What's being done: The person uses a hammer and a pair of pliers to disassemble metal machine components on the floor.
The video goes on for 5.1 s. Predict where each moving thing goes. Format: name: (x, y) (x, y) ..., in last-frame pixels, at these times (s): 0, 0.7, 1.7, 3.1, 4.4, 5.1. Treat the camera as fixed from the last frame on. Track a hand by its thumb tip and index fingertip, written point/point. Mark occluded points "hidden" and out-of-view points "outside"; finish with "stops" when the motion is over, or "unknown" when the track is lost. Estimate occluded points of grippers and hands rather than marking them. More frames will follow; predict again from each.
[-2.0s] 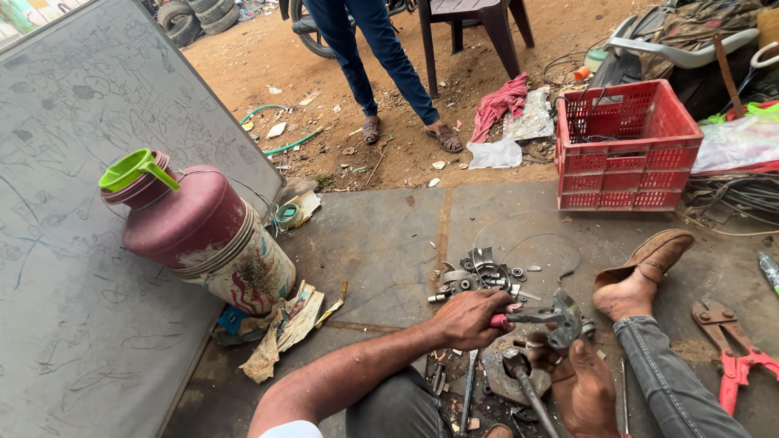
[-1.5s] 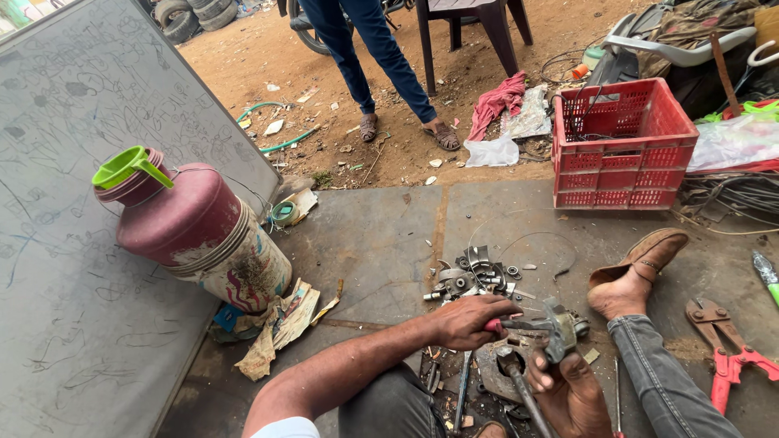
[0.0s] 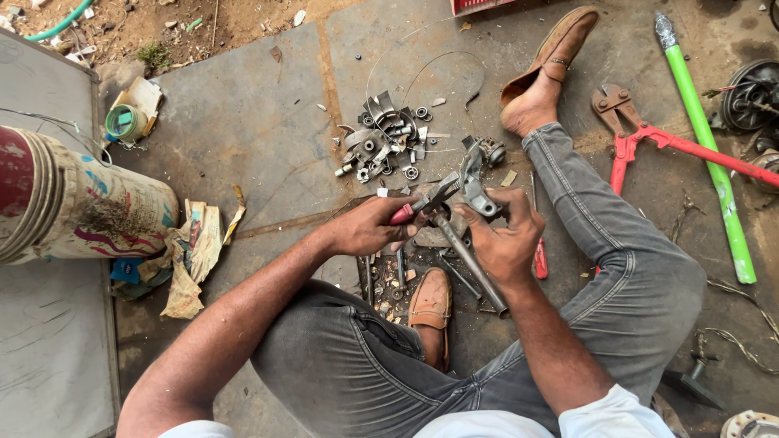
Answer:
red-handled pliers: (420, 204) (417, 208) (413, 195) (401, 186) (412, 218) (411, 261)
curved grey metal clutch shoe: (475, 186) (458, 194) (479, 160) (477, 147) (433, 182) (420, 234)
left hand: (419, 230)/(430, 216) (420, 231)/(431, 208) (407, 217)/(405, 206) (398, 204)/(412, 192) (409, 245)/(399, 229) (411, 279)/(406, 272)
right hand: (458, 207)/(484, 200) (461, 205)/(489, 171) (491, 174)/(492, 174) (472, 166)/(479, 146) (460, 204)/(460, 185) (464, 271)/(471, 269)

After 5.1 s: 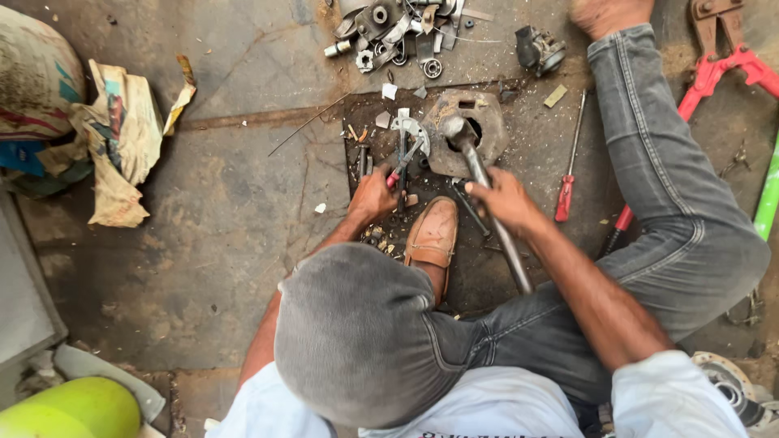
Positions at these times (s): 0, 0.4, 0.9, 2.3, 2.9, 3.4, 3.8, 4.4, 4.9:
red-handled pliers: (400, 167) (405, 169) (405, 163) (395, 190) (419, 199) (425, 201) (423, 200) (430, 195) (402, 123)
metal-handled hammer: (480, 174) (480, 158) (475, 153) (497, 165) (485, 171) stops
curved grey metal clutch shoe: (415, 131) (422, 132) (421, 128) (410, 144) (449, 150) (456, 154) (454, 150) (472, 155) (635, 164)
left hand: (399, 190)/(392, 179) (404, 190)/(398, 174) (396, 188)/(397, 166) (410, 222)/(411, 208) (425, 236)/(421, 215) (426, 235)/(425, 213) (426, 232)/(424, 212) (410, 214)/(426, 189) (383, 149)/(405, 116)
right hand: (469, 190)/(475, 185) (479, 182)/(489, 153) (477, 177)/(474, 141) (497, 177)/(501, 147) (454, 180)/(464, 172) (462, 177)/(471, 171) (475, 173)/(477, 162) (472, 173)/(482, 152) (652, 176)/(645, 154)

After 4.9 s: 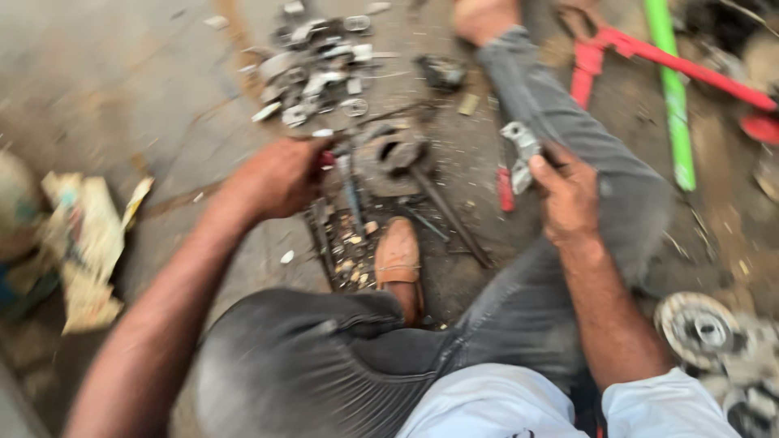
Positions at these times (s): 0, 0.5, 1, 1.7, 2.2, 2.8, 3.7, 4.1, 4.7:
red-handled pliers: (326, 158) (380, 230) (396, 217) (397, 216) (394, 209) (397, 206) (332, 178) (300, 178) (311, 185)
curved grey metal clutch shoe: (523, 153) (678, 301) (707, 350) (588, 296) (565, 285) (563, 287) (596, 291) (646, 366) (636, 401)
left hand: (314, 182)/(328, 152) (370, 248)/(372, 220) (385, 238)/(389, 205) (392, 235)/(389, 206) (389, 231)/(385, 202) (396, 226)/(390, 199) (318, 204)/(331, 165) (296, 201)/(307, 170) (306, 207)/(314, 177)
right hand: (536, 160)/(530, 144) (690, 311)/(673, 286) (686, 350)/(697, 341) (585, 302)/(599, 302) (558, 291)/(580, 294) (573, 295)/(578, 296) (602, 300)/(614, 305) (649, 376)/(659, 378) (644, 403)/(642, 404)

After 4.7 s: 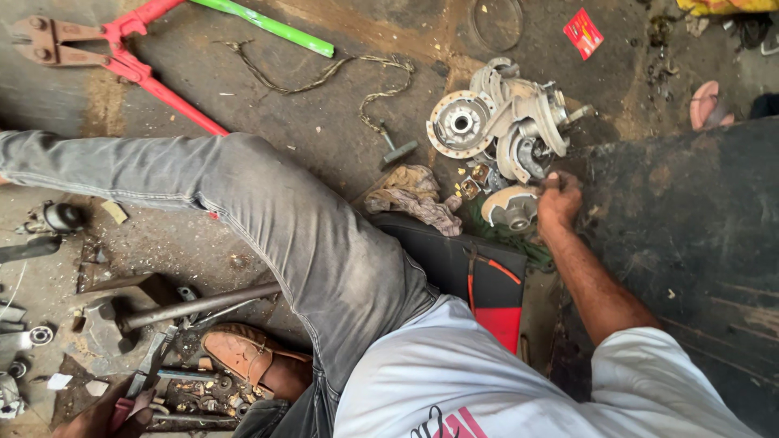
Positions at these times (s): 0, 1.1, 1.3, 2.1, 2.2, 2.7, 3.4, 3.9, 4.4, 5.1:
red-handled pliers: (136, 384) (24, 362) (19, 373) outside outside outside outside outside outside outside
metal-handled hammer: (173, 311) (173, 311) (173, 311) (128, 296) (128, 285) (127, 270) outside stops
curved grey metal clutch shoe: (189, 296) (189, 296) (189, 296) (189, 296) (189, 296) (189, 296) (189, 296) (192, 270) (126, 286) (92, 290)
left hand: (151, 402)/(135, 374) (52, 371)/(52, 391) (48, 376)/(55, 388) outside outside outside outside outside (14, 409)/(12, 423) (21, 412)/(23, 422)
right hand: (553, 175)/(554, 175) (139, 235)/(139, 220) (191, 251)/(197, 231) (224, 255)/(237, 244) (224, 239)/(240, 231) (239, 209)/(254, 193) (247, 252)/(230, 248) (225, 249)/(223, 241) (185, 263)/(177, 247) (149, 276)/(128, 240)

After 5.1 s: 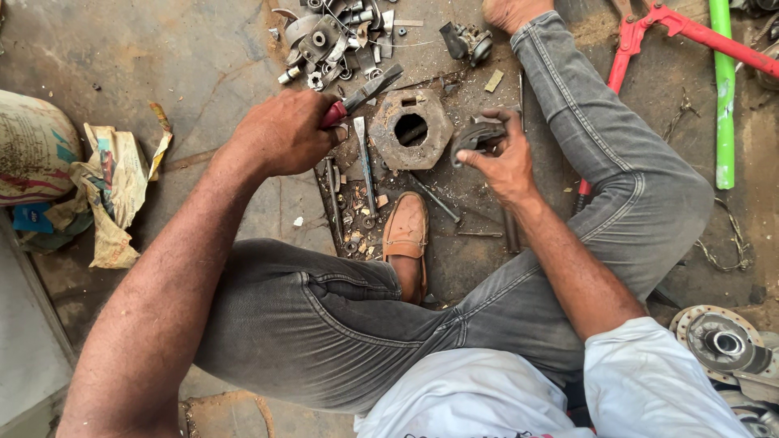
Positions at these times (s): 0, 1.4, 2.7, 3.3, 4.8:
red-handled pliers: (354, 101) (420, 117) (361, 176) (388, 212) (413, 207)
metal-handled hammer: (506, 176) (506, 176) (509, 164) (492, 155) (492, 155)
curved grey metal clutch shoe: (473, 137) (462, 83) (372, 146) (397, 179) (431, 186)
left hand: (338, 132)/(322, 134) (391, 148)/(386, 133) (350, 199)/(355, 186) (375, 235)/(378, 231) (396, 229)/(393, 198)
right hand: (459, 153)/(480, 120) (480, 95)/(491, 74) (508, 172)/(527, 163) (423, 201)/(408, 184) (445, 176)/(438, 163)

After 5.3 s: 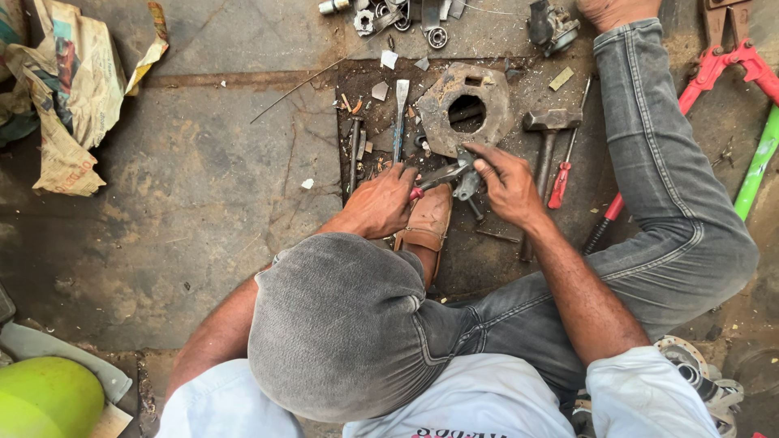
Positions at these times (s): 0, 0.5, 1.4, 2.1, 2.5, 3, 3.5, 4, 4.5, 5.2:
red-handled pliers: (432, 181) (434, 176) (408, 151) (389, 127) (388, 121) (390, 118) (391, 119) (392, 115) (397, 119) (399, 115)
metal-handled hammer: (544, 163) (544, 163) (544, 163) (544, 160) (544, 160) (547, 148) (491, 138) (465, 123) (458, 133) (520, 98)
curved grey metal clutch shoe: (469, 175) (467, 155) (443, 131) (427, 120) (425, 119) (427, 116) (429, 117) (428, 114) (433, 117) (434, 120)
left hand: (410, 201)/(409, 172) (415, 200)/(421, 149) (402, 189)/(390, 173) (386, 152)/(371, 125) (380, 154)/(369, 131) (374, 148)/(370, 127) (364, 143)/(361, 134) (366, 142)/(363, 133) stops
right hand: (476, 162)/(467, 144) (483, 154)/(476, 138) (461, 116)/(461, 97) (529, 169)/(561, 162) (533, 162)/(543, 163) (530, 172)/(549, 146) (505, 177)/(512, 134) (507, 159)/(499, 113) (490, 159)/(487, 118) (537, 149)/(542, 102)

